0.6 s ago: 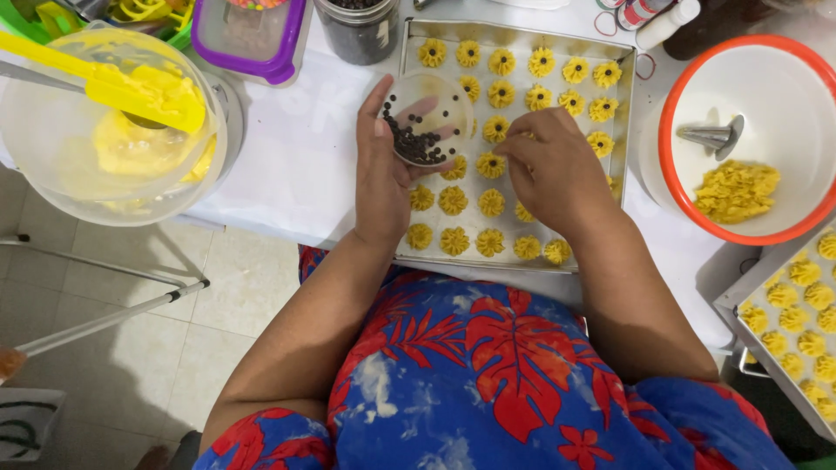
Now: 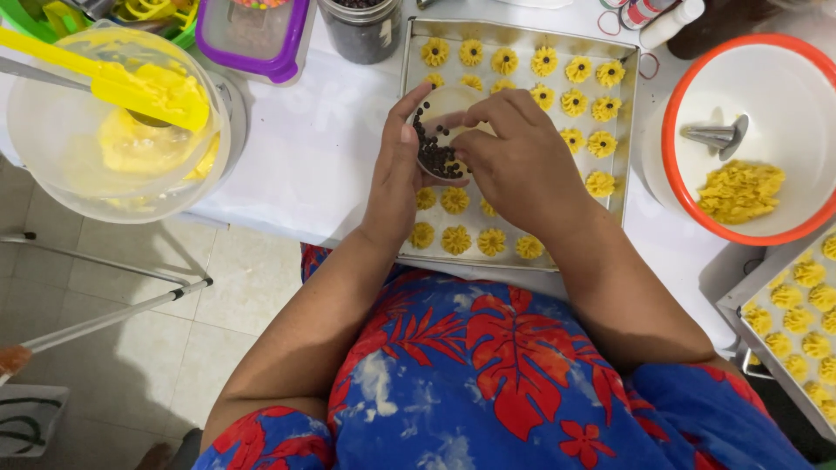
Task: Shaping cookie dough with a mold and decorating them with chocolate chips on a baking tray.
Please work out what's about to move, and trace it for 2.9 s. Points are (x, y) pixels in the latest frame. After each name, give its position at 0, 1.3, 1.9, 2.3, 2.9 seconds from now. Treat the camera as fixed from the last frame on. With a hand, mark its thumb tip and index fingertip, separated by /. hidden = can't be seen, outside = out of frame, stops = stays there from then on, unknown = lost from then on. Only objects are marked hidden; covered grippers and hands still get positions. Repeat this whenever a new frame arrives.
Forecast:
small clear plastic dish of chocolate chips: (453, 133) (422, 112) (399, 107) stops
chocolate chip: hidden (559, 141) hidden hidden (454, 165)
left hand: (408, 126)/(427, 86) (382, 124)/(380, 80) (367, 130)/(351, 85) (368, 129)/(352, 86) (369, 129)/(360, 84)
right hand: (460, 142)/(461, 145) (561, 141)/(559, 141) (463, 165)/(458, 165) (463, 164)/(456, 157) (477, 151)/(459, 150)

